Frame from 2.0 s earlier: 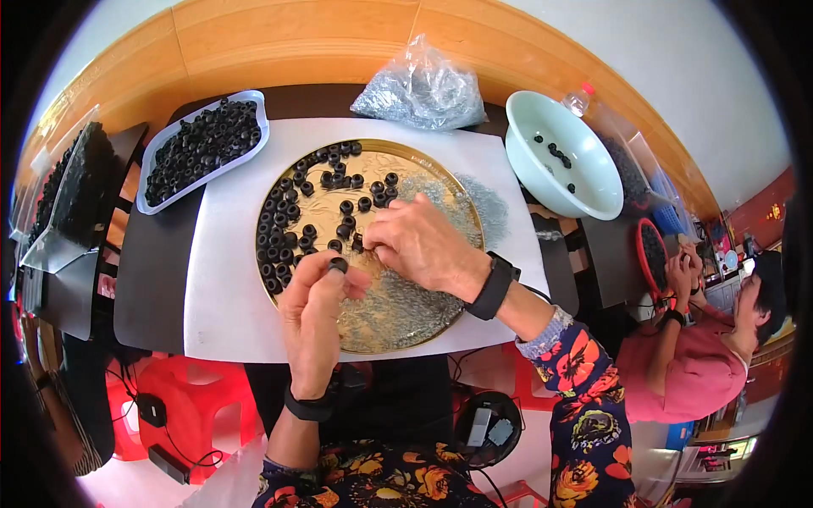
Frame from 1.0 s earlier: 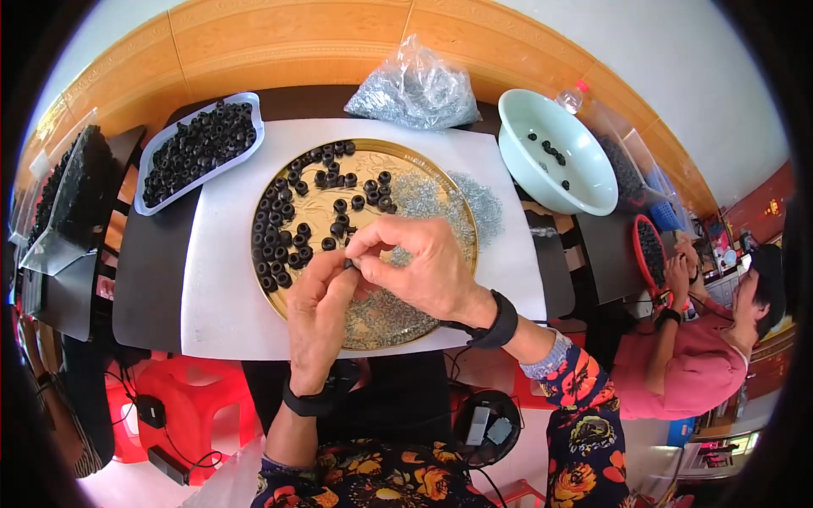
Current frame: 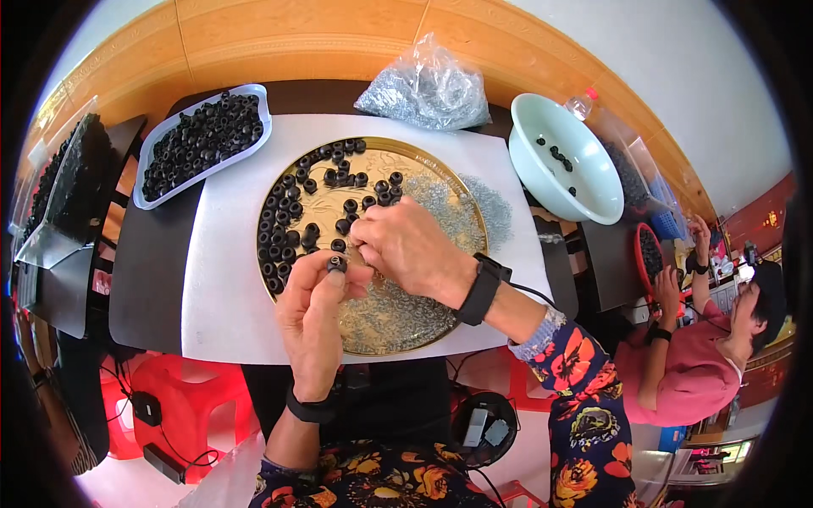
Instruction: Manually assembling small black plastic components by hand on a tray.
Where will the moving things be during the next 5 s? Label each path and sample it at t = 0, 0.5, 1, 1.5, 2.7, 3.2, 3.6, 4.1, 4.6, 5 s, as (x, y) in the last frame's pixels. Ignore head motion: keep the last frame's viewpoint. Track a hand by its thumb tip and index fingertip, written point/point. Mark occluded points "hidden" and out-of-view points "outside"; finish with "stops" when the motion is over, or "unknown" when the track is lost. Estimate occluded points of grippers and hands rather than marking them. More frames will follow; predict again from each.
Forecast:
black round plastic housing: (337, 264) (370, 266) (378, 267) (377, 267) (399, 260) (407, 264) (403, 261) (411, 271) (517, 193) (570, 154)
small black plastic plunger: (373, 243) (387, 239) (387, 258) (384, 260) (399, 254) (404, 256) (407, 257) (413, 260) hidden hidden
left hand: (330, 273)/(341, 256) (366, 274)/(374, 258) (376, 277)/(385, 258) (376, 278)/(385, 261) (386, 266)/(404, 251) (390, 262)/(412, 249) (388, 260)/(408, 243) (381, 261)/(393, 235) (423, 260)/(433, 244) (450, 296)/(453, 280)
right hand: (375, 245)/(364, 246) (395, 241)/(386, 234) (398, 259)/(382, 255) (398, 267)/(386, 246) (401, 274)/(396, 241) (408, 274)/(406, 244) (402, 277)/(399, 238) (408, 283)/(409, 246) (418, 281)/(418, 253) (565, 160)/(567, 144)

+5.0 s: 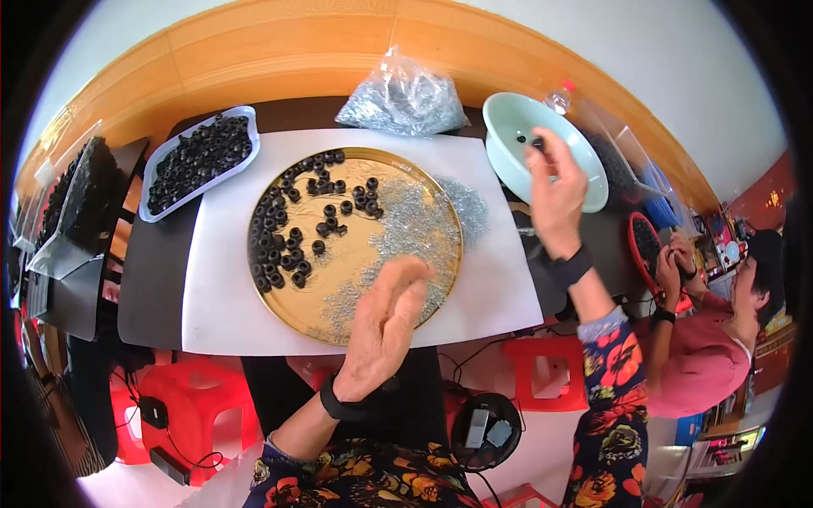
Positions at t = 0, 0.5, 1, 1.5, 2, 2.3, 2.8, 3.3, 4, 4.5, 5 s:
black round plastic housing: (371, 207) (371, 207) (360, 230) (339, 259) (314, 263) (325, 264) (317, 258) (307, 257) (319, 259) (356, 263) (322, 258)
left hand: (419, 286)/(424, 272) (362, 277)/(371, 269) (339, 264)/(348, 247) (328, 264)/(334, 246) (309, 269)/(314, 252) (323, 273)/(328, 250) (313, 268)/(316, 245) (301, 265)/(301, 244) (314, 268)/(316, 248) (353, 270)/(359, 255) (320, 269)/(322, 250)
right hand: (532, 150)/(534, 135) (403, 189)/(395, 181) (368, 241)/(361, 220) (372, 247)/(370, 234) (371, 238)/(366, 235) (374, 223)/(368, 214) (377, 228)/(376, 224) (356, 255)/(356, 251) (372, 232)/(365, 232) (366, 253)/(357, 253) (377, 218)/(378, 219)

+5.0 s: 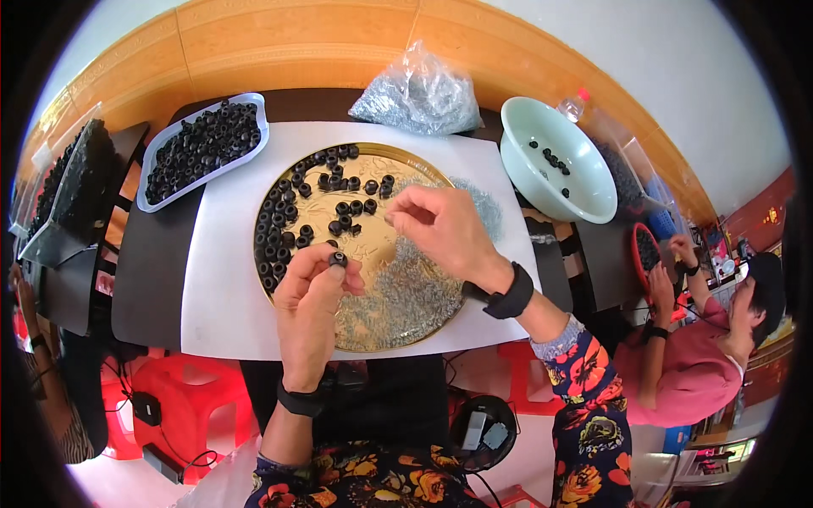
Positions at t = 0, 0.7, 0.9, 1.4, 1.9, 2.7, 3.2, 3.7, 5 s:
black round plastic housing: (338, 259) (353, 261) (366, 261) (365, 260) (369, 259) (394, 262) (402, 265) stops
small black plastic plunger: (356, 230) (375, 238) (371, 254) (377, 246) (375, 252) hidden hidden hidden hidden
left hand: (335, 270)/(338, 251) (350, 268)/(356, 256) (363, 268)/(368, 253) (362, 269)/(369, 255) (367, 267)/(379, 256) (385, 267)/(398, 262) (391, 271)/(402, 262) (389, 267)/(403, 262) (388, 265)/(405, 262)
right hand: (396, 219)/(396, 219) (377, 248)/(371, 236) (383, 252)/(371, 247) (390, 245)/(378, 243) (387, 259)/(375, 239) (399, 273)/(396, 242) (397, 276)/(400, 248) stops

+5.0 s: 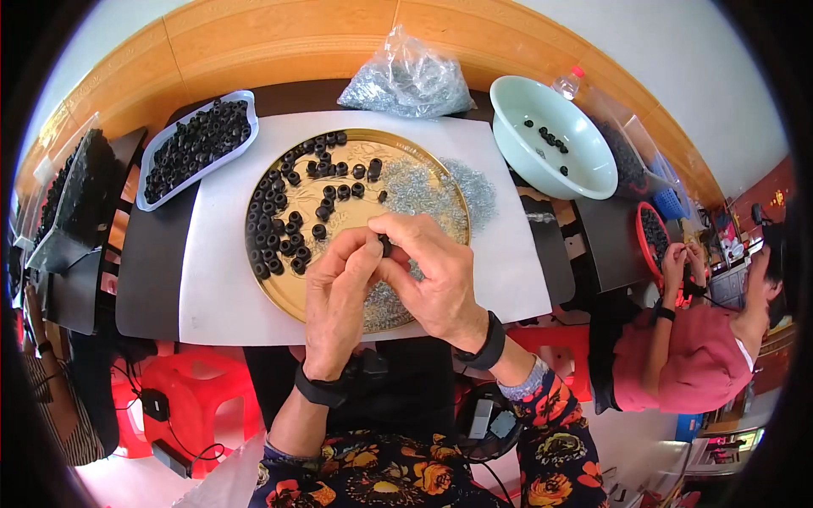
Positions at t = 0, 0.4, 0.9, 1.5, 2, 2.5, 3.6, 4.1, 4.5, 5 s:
left hand: (369, 245)/(387, 242) (372, 242)/(393, 229) (368, 246)/(383, 239) (366, 250)/(378, 235) (372, 254)/(377, 235) (370, 251)/(369, 228) (375, 259)/(358, 223) (367, 253)/(350, 215) (370, 255)/(358, 223) (369, 249)/(394, 248)
right hand: (381, 262)/(379, 222) (383, 262)/(377, 223) (390, 247)/(382, 231) (402, 238)/(395, 223) (397, 241)/(393, 227) (395, 245)/(385, 224) (388, 245)/(388, 229) (384, 260)/(381, 223) (388, 262)/(379, 228) (393, 257)/(387, 224)

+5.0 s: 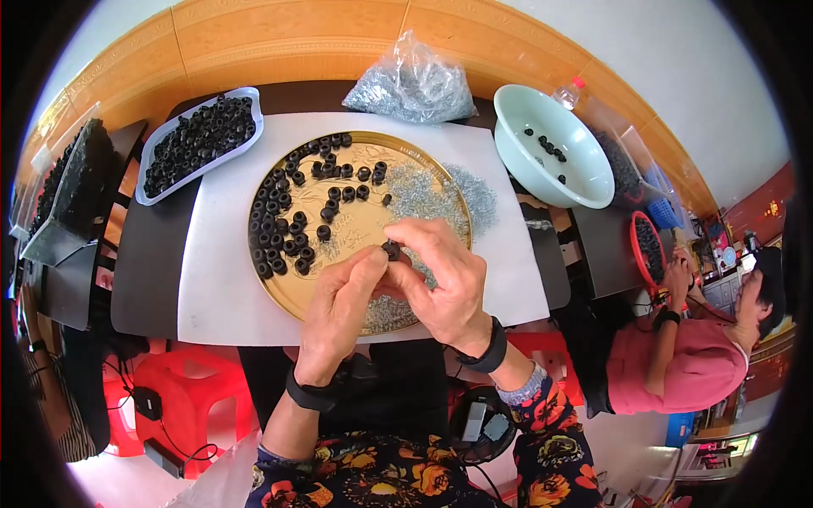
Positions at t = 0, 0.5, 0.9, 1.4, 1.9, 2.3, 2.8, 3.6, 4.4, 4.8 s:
left hand: (375, 252)/(399, 251) (380, 259)/(390, 247) (383, 252)/(397, 247) (377, 259)/(385, 242) (386, 262)/(384, 239) (373, 258)/(381, 242) (380, 255)/(393, 252) (389, 251)/(397, 246) (382, 242)/(391, 240) (375, 239)/(397, 238)
right hand: (398, 260)/(395, 227) (392, 262)/(391, 230) (395, 260)/(395, 224) (394, 256)/(387, 234) (401, 249)/(396, 234) (389, 269)/(381, 233) (389, 268)/(388, 234) (398, 259)/(397, 226) (377, 282)/(373, 263) (381, 284)/(375, 256)

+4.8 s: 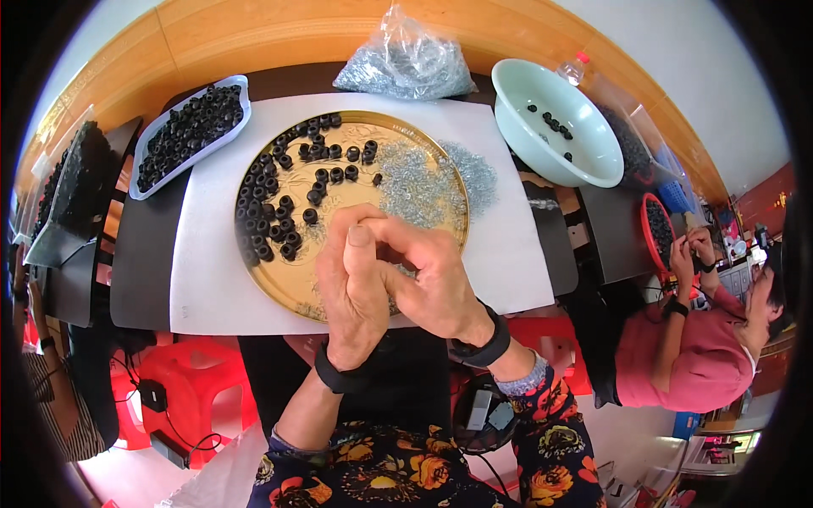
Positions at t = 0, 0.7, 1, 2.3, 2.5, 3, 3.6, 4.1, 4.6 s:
black round plastic housing: hidden (376, 243) (379, 238) (381, 240) (384, 239) (398, 246) (400, 243) hidden hidden
left hand: (356, 220)/(383, 219) (358, 245)/(372, 237) (367, 246)/(382, 233) (376, 249)/(381, 228) (374, 244)/(389, 226) (379, 246)/(399, 237) (381, 245)/(402, 240) (378, 225)/(406, 235) (373, 229)/(406, 243)
right hand: (367, 268)/(360, 239) (379, 251)/(372, 219) (386, 248)/(378, 215) (397, 244)/(390, 220) (397, 259)/(388, 220) (403, 258)/(398, 220) (402, 255)/(397, 221) (384, 274)/(374, 242) (381, 276)/(375, 249)

